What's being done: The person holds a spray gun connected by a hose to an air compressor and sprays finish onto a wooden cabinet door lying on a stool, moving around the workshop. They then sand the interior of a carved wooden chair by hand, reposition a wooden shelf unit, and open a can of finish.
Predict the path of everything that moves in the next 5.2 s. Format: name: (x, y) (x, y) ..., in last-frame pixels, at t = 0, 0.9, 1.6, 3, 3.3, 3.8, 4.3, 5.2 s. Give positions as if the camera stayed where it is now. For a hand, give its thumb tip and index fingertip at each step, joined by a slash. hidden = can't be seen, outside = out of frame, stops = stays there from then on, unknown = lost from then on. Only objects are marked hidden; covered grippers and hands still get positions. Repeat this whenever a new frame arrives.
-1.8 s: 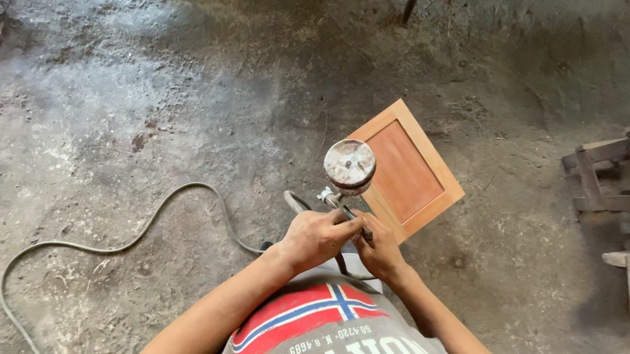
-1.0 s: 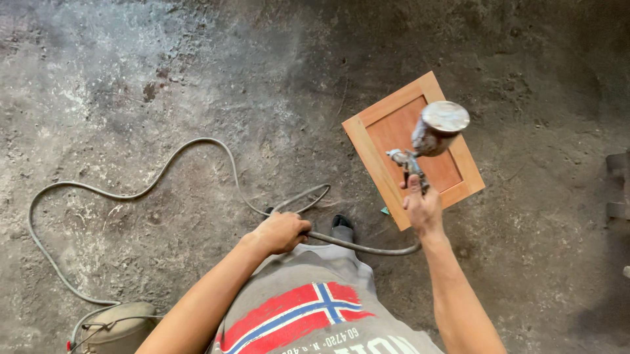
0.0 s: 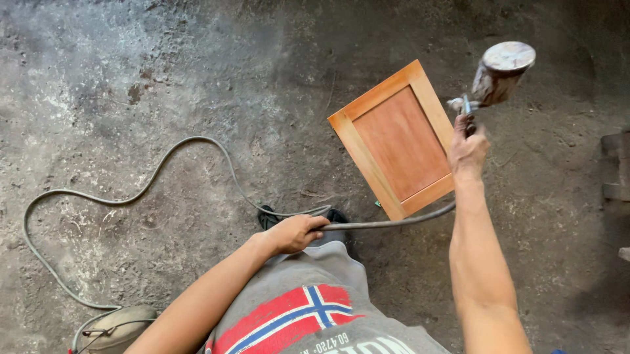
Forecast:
metal spray gun with paint cup: (482, 96) (415, 189) (460, 290) (465, 233) (439, 165) (478, 226) (474, 192) (516, 243)
long grey air hose: (244, 197) (216, 171) (229, 193) (244, 190) (241, 184) (248, 189) (249, 188) (258, 194)
left hand: (322, 236)/(327, 226) (245, 205)/(246, 192) (271, 254)/(279, 239) (294, 238)/(293, 229) (273, 226)/(271, 216) (305, 241)/(306, 231) (300, 232)/(297, 223) (327, 245)/(331, 238)
right hand: (459, 107)/(466, 119) (405, 202)/(387, 208) (449, 279)/(418, 285) (451, 231)/(431, 237) (425, 174)/(407, 184) (464, 228)/(446, 234) (462, 193)/(440, 202) (506, 231)/(491, 239)

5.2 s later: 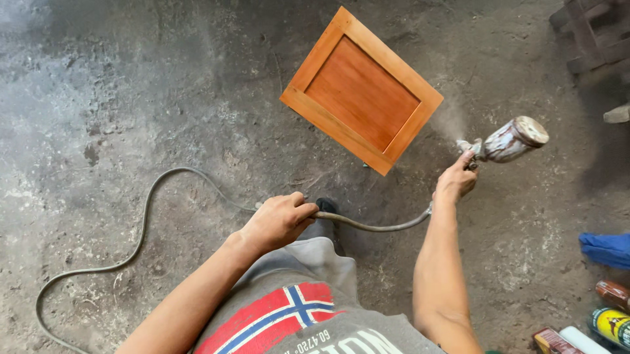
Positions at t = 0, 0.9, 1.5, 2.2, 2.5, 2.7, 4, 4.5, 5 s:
metal spray gun with paint cup: (490, 149) (429, 27) (555, 94) (450, 172) (534, 86) (546, 44) outside (388, 15) (379, 56)
long grey air hose: (226, 200) (218, 212) (314, 220) (383, 234) (408, 223) (414, 220) (464, 164) (486, 175) (489, 196)
left hand: (312, 221)/(312, 213) (285, 227)/(284, 219) (383, 256)/(376, 250) (499, 259)/(484, 265) (516, 232)/(498, 238) (520, 212)/(503, 219) (550, 105)/(546, 121) (558, 107)/(558, 122) (555, 134)/(560, 149)
right hand: (476, 142)/(468, 156) (422, 29)/(410, 57) (534, 106)/(519, 124) (474, 187)/(470, 171) (549, 120)/(538, 107) (566, 79)/(547, 80) (447, 6)/(447, 8) (417, 19)/(416, 11) (408, 60)/(407, 55)

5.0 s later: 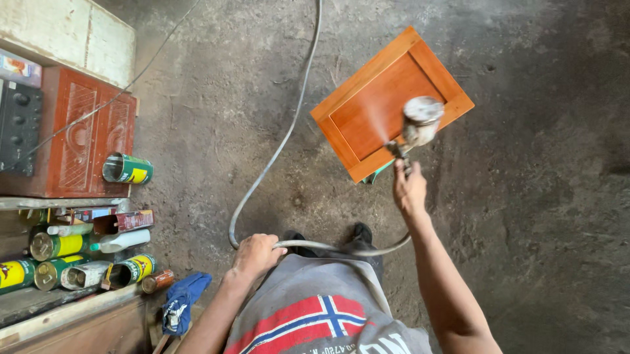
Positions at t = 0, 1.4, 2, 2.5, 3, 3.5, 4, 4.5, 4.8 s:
metal spray gun with paint cup: (412, 136) (353, 138) (470, 74) (450, 167) (470, 106) (363, 42) outside outside outside
long grey air hose: (258, 181) (243, 132) (249, 134) (279, 117) (270, 22) outside outside outside outside
left hand: (286, 250)/(273, 249) (261, 192)/(261, 172) (269, 192)/(266, 176) (283, 198)/(288, 179) (262, 153)/(266, 129) (206, 126)/(204, 110) (189, 45)/(183, 26) (221, 7)/outside outside
right hand: (397, 158)/(405, 169) (347, 161)/(358, 169) (433, 91)/(443, 109) (429, 186)/(436, 198) (440, 130)/(424, 140) (334, 74)/(332, 88) (291, 37)/(297, 48) outside outside

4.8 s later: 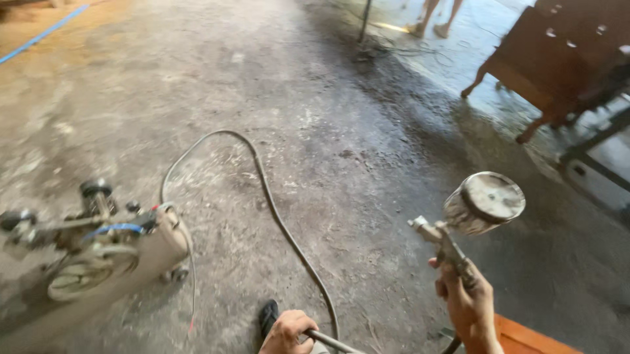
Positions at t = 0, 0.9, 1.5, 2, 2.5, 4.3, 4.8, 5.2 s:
metal spray gun with paint cup: (460, 222) (388, 183) (391, 130) (412, 96) (400, 35) (374, 33) (368, 35) (374, 37)
long grey air hose: (279, 221) (252, 152) (274, 135) (274, 105) (267, 74) hidden hidden hidden
left hand: (309, 338)/(310, 330) (281, 192)/(282, 189) (314, 167)/(316, 166) (341, 133)/(342, 137) (349, 90)/(349, 93) unknown
right hand: (447, 268)/(435, 266) (360, 214)/(359, 209) (371, 154)/(372, 150) (390, 117)/(392, 115) (381, 55)/(385, 52) (360, 49)/(359, 53) stops

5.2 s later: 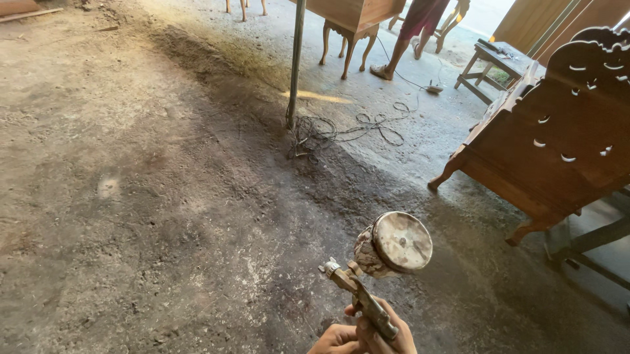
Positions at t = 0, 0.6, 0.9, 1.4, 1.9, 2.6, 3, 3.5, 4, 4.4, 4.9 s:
metal spray gun with paint cup: (369, 264) (363, 267) (366, 268) (393, 260) (382, 247) (341, 233) (330, 232) (316, 175) (288, 122) (243, 77) (214, 29)
left hand: (365, 342)/(374, 345) (368, 343)/(374, 345) (367, 344)/(373, 345) (366, 336)/(375, 332) (361, 333)/(369, 320) (334, 316)/(346, 307) (324, 312)/(335, 298) (302, 243)/(308, 232) (280, 188)/(282, 188) (239, 125)/(247, 125) (210, 71)/(219, 73)
right hand: (361, 317)/(359, 300) (359, 323)/(354, 302) (363, 321)/(356, 301) (380, 310)/(373, 292) (367, 299)/(362, 279) (326, 294)/(320, 277) (318, 291)/(312, 271) (302, 220)/(298, 207) (278, 156)/(272, 150) (232, 103)/(229, 101) (204, 48)/(202, 49)

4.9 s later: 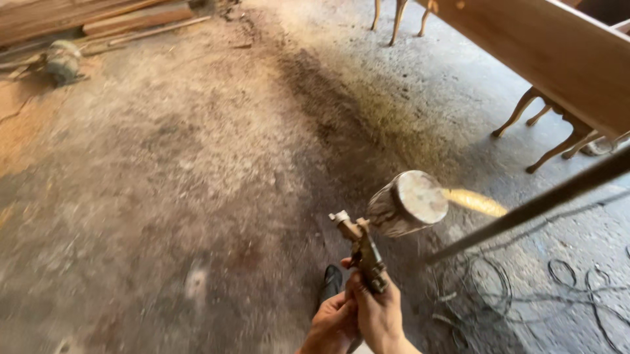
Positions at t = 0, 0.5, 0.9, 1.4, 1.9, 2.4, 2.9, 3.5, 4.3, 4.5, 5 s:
metal spray gun with paint cup: (380, 222) (345, 86) (363, 17) outside outside outside outside outside outside outside outside
long grey air hose: hidden hidden hidden hidden (405, 66) (400, 5) outside outside outside outside outside
left hand: (352, 294)/(366, 293) (328, 158)/(335, 155) (337, 74)/(346, 75) (370, 36)/(378, 39) (364, 61)/(361, 61) (371, 1)/(366, 4) outside outside outside outside outside
right hand: (353, 272)/(348, 261) (330, 117)/(322, 120) (346, 42)/(340, 45) outside outside outside unknown

